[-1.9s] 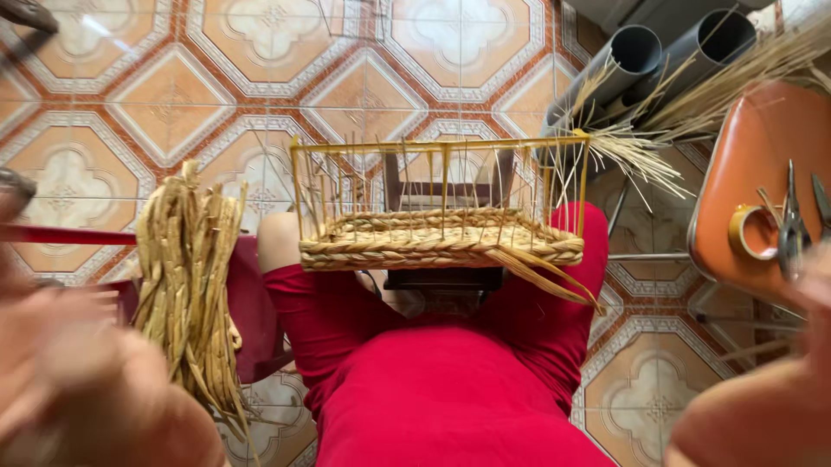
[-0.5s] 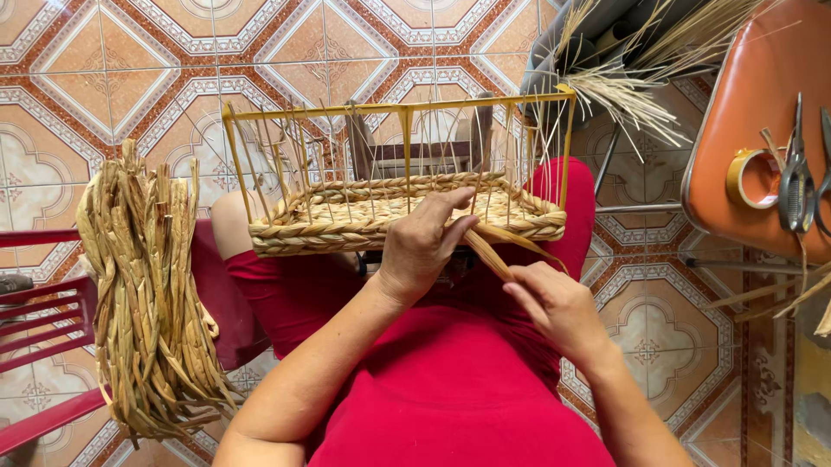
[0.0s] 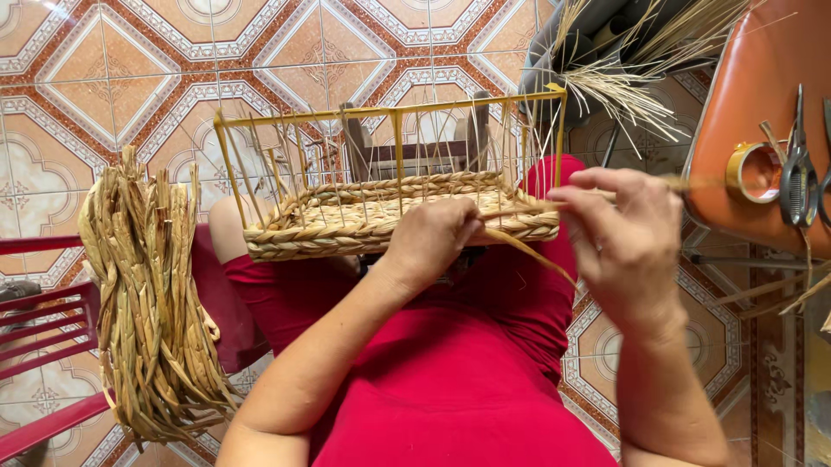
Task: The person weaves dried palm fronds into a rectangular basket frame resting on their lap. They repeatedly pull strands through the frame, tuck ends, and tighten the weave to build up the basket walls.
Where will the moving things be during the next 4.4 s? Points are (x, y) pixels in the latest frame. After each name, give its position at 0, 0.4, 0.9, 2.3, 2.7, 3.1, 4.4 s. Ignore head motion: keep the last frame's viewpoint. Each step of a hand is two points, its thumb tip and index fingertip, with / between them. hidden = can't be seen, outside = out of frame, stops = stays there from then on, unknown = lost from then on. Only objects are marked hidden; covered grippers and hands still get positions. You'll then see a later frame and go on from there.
dried palm frond weaving strand: (597, 195) (609, 130) (614, 212) (531, 207) (546, 220) (547, 221) (571, 181)
left hand: (477, 223)/(470, 216) (463, 225)/(462, 219) (482, 222)/(489, 214) (483, 216)/(484, 207) (503, 217)/(509, 211) (480, 202)/(479, 192) (511, 208)/(509, 208)
right hand: (554, 220)/(548, 208) (498, 212)/(490, 200) (538, 243)/(544, 207) (517, 208)/(512, 203) (548, 227)/(556, 215) (575, 217)/(581, 212) (572, 213)/(557, 201)

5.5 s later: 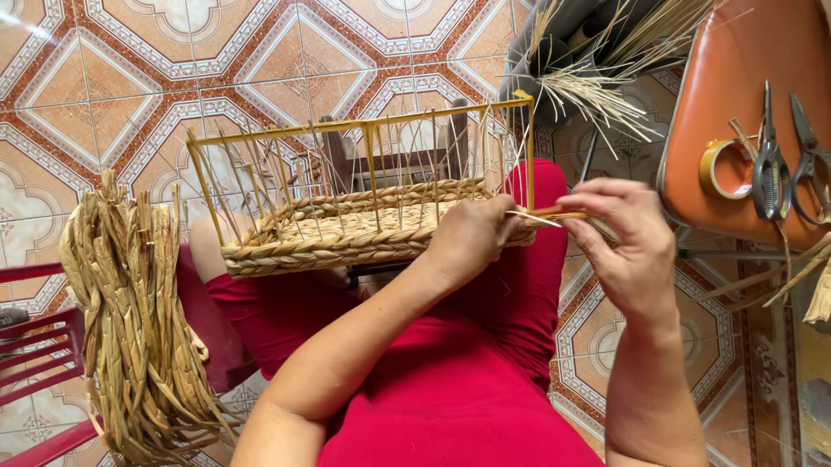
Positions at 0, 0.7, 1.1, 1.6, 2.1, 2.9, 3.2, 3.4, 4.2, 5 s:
rectangular woven basket with yellow frame: (369, 195) (366, 196) (376, 190) (382, 204) (397, 194) (377, 196) (359, 207) (368, 206) (360, 192) (355, 190)
dried palm frond weaving strand: (558, 211) (533, 213) (538, 219) (554, 220) (546, 225) (541, 230) (561, 234) (561, 234) (561, 222) (561, 217)
long dried palm frond strand: hidden hidden hidden hidden (139, 288) (40, 252) (226, 226) (407, 279) (740, 291) (562, 221)
left hand: (520, 222)/(514, 215) (514, 208)/(512, 208) (529, 200)/(534, 180) (158, 270)/(148, 256) (151, 302)/(148, 301) (45, 279)/(66, 282) (199, 267)/(210, 257) (383, 292)/(393, 291) (515, 218)/(508, 214) (500, 237)/(494, 227)
right hand: (577, 228)/(576, 208) (530, 220)/(533, 198) (545, 215)/(555, 213) (581, 216)/(579, 221) (486, 237)/(487, 236) (460, 252)/(458, 241) (457, 256)/(448, 211) (507, 255)/(491, 220) (664, 255)/(662, 253) (511, 222)/(515, 209)

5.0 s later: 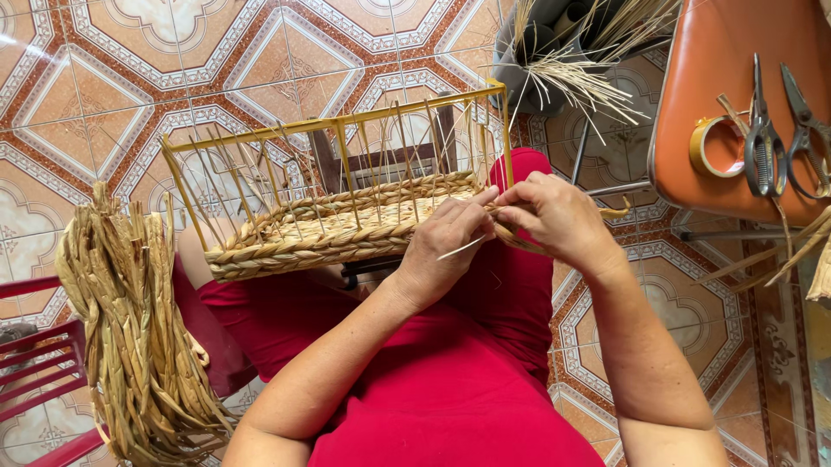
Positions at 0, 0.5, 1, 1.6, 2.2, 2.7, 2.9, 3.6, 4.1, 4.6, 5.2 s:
rectangular woven basket with yellow frame: (347, 192) (347, 190) (348, 194) (348, 192) (346, 192) (349, 192) (345, 189) (344, 159) (420, 244) (403, 269) (402, 284)
long dried palm frond strand: (552, 211) (540, 206) (526, 139) (498, 107) (628, 182) (612, 192) (544, 188) (518, 119) (463, 362) (452, 407) (465, 438)
left hand: (491, 230)/(484, 221) (495, 204)/(492, 191) (517, 217)/(503, 214) (508, 193)/(501, 193) (504, 195)/(509, 183) (507, 190)/(508, 187) (510, 192)/(505, 186) (452, 136)/(449, 127) (302, 333)/(292, 318) (309, 367)/(291, 343) (309, 375)/(300, 363)
right hand: (502, 215)/(507, 202) (520, 255)/(529, 243) (518, 182)/(513, 175) (522, 170)/(511, 153) (642, 181)/(628, 170) (553, 214)/(543, 196) (545, 177)/(532, 170) (551, 201)/(546, 175) (545, 331)/(512, 241) (510, 310)/(556, 255) (343, 340)/(329, 319)

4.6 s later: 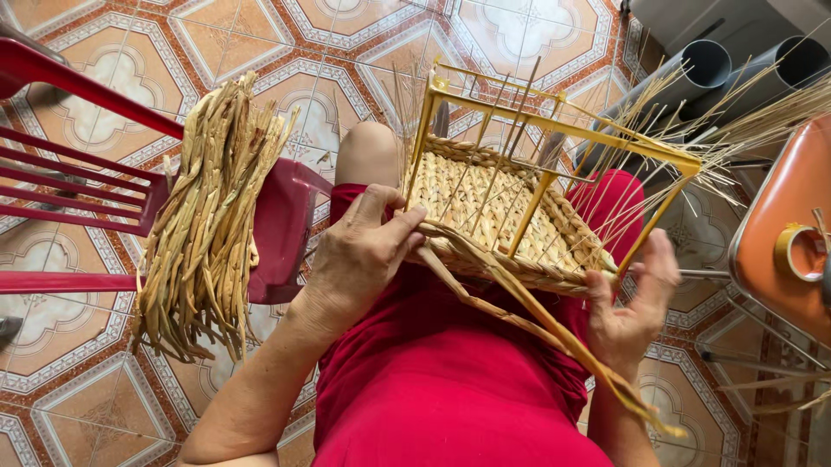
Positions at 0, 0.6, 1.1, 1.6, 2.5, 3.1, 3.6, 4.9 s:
long dried palm frond strand: (539, 311) (539, 343) (515, 378) (504, 361) (512, 266) (505, 268) (528, 262) (563, 267)
left hand: (422, 239)/(421, 210) (421, 245)/(426, 226) (431, 239)/(433, 225) (439, 238)/(451, 227) (435, 240)/(438, 231) (462, 250)/(469, 235) (440, 233)/(435, 206) (481, 241)/(480, 240)
right hand: (592, 272)/(650, 238) (453, 233)/(450, 211) (494, 298)/(468, 296) (462, 279)/(465, 250) (482, 241)/(476, 225) (513, 283)/(526, 247) (487, 304)/(506, 264) (567, 291)/(531, 275)

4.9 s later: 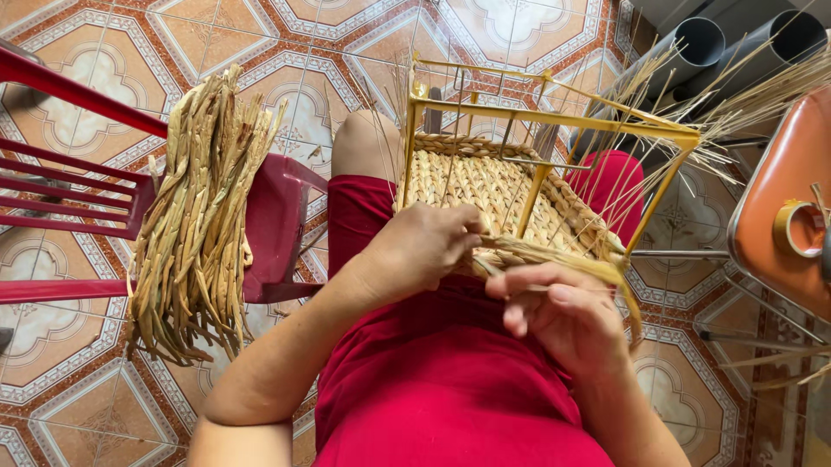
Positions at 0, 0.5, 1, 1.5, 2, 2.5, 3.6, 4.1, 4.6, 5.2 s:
long dried palm frond strand: (558, 259) (525, 314) (484, 287) (643, 215) (619, 256) (562, 266) (621, 319) (544, 292) (546, 293) (577, 296)
left hand: (474, 236)/(474, 235) (474, 240)/(491, 240) (484, 231)/(480, 206) (490, 246)/(481, 240) (499, 244)/(498, 239) (495, 232)/(498, 224) (506, 270)/(498, 264) (510, 246)/(509, 246) (502, 215)/(510, 214) (420, 273)/(411, 216)
right hand: (563, 284)/(526, 269) (499, 267)/(498, 250) (486, 313)/(495, 297) (511, 256)/(509, 225) (524, 265)/(536, 239) (563, 273)/(570, 264) (514, 246)/(513, 229) (547, 215)/(548, 187) (588, 266)/(573, 255) (669, 308)/(641, 297)

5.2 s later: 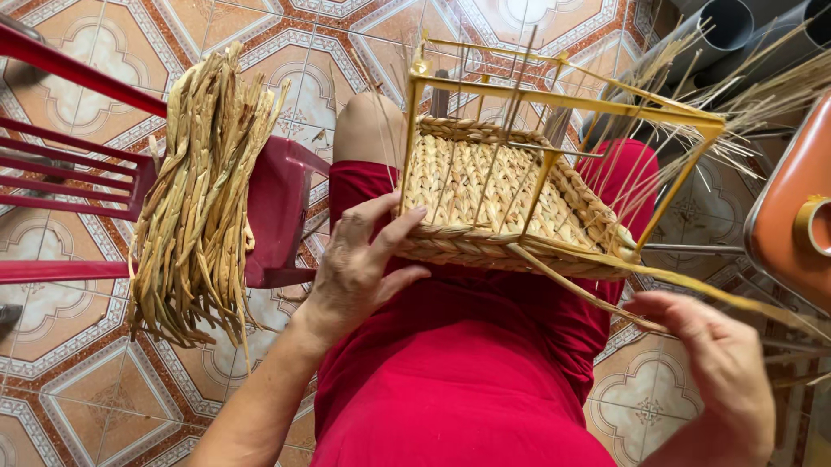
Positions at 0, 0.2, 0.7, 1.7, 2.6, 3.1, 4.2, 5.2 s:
rectangular woven basket with yellow frame: (526, 174) (519, 171) (512, 169) (517, 175) (502, 156) (481, 161) (527, 163) (529, 161)
long dried palm frond strand: (584, 292) (573, 291) (579, 269) (623, 214) (619, 250) (611, 236) (662, 270) (689, 253)
pale dried palm frond strand: hidden hidden hidden hidden hidden (210, 179) (600, 332) (602, 258)
left hand: (424, 268)/(415, 209) (423, 261)/(416, 209) (412, 257)/(404, 229) (533, 243)/(534, 229) (365, 187)/(375, 169) (217, 188)/(212, 185) (520, 332)/(530, 303) (541, 251)/(538, 246)
right hand: (679, 306)/(650, 294) (616, 329)/(602, 308) (649, 299)/(648, 285) (576, 231)/(577, 217) (667, 245)/(682, 230) (638, 242)/(635, 238) (717, 352)/(703, 315) (575, 248)/(577, 234)

